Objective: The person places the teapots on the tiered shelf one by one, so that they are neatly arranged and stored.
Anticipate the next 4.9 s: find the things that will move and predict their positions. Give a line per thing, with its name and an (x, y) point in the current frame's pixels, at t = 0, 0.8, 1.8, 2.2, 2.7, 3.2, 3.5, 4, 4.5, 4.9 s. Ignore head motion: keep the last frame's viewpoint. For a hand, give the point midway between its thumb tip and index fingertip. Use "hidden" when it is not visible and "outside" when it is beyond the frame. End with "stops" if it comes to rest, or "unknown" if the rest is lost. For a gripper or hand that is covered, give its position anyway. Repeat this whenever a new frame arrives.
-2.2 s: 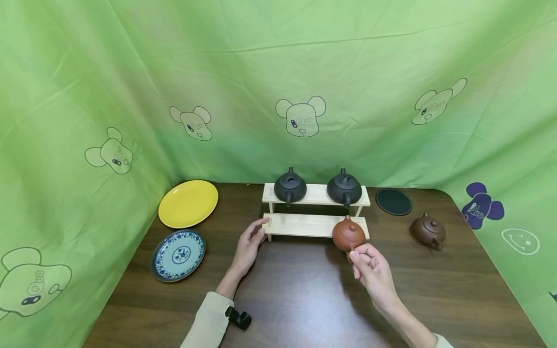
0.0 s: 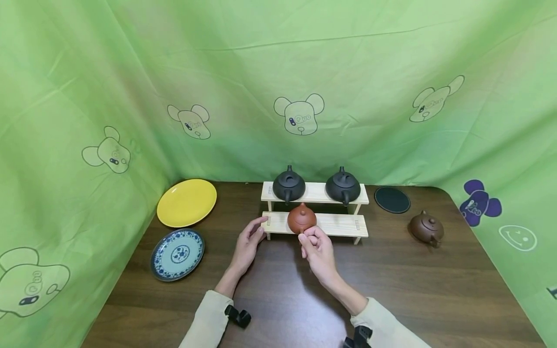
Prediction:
right hand: (305, 240) (299, 235) (298, 234) (303, 235) (320, 238) (344, 241) (358, 244) (386, 246) (418, 244) (443, 241)

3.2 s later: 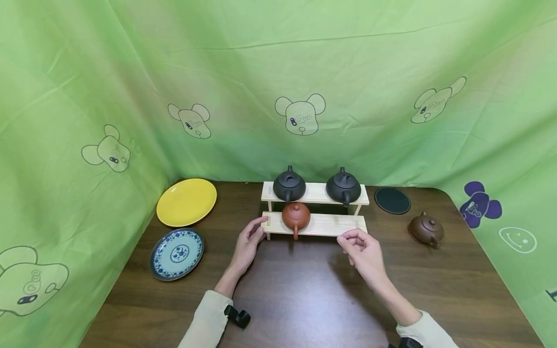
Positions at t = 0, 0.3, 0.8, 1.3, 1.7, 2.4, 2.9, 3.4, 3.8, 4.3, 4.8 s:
right hand: (345, 242) (358, 245) (386, 247) (418, 245) (444, 242) (448, 247) (443, 246) (439, 246) (440, 247) (438, 248) (432, 251)

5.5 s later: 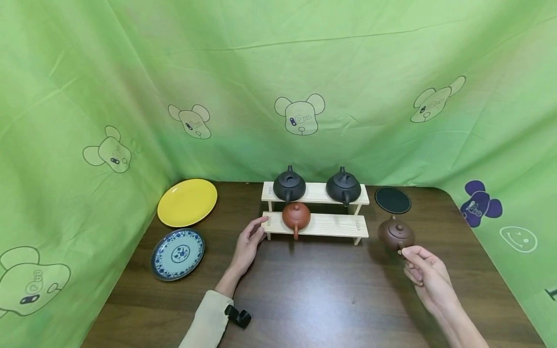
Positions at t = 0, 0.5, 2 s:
dark brown clay teapot: (396, 235) (376, 237) (345, 225)
right hand: (410, 256) (390, 258) (353, 246)

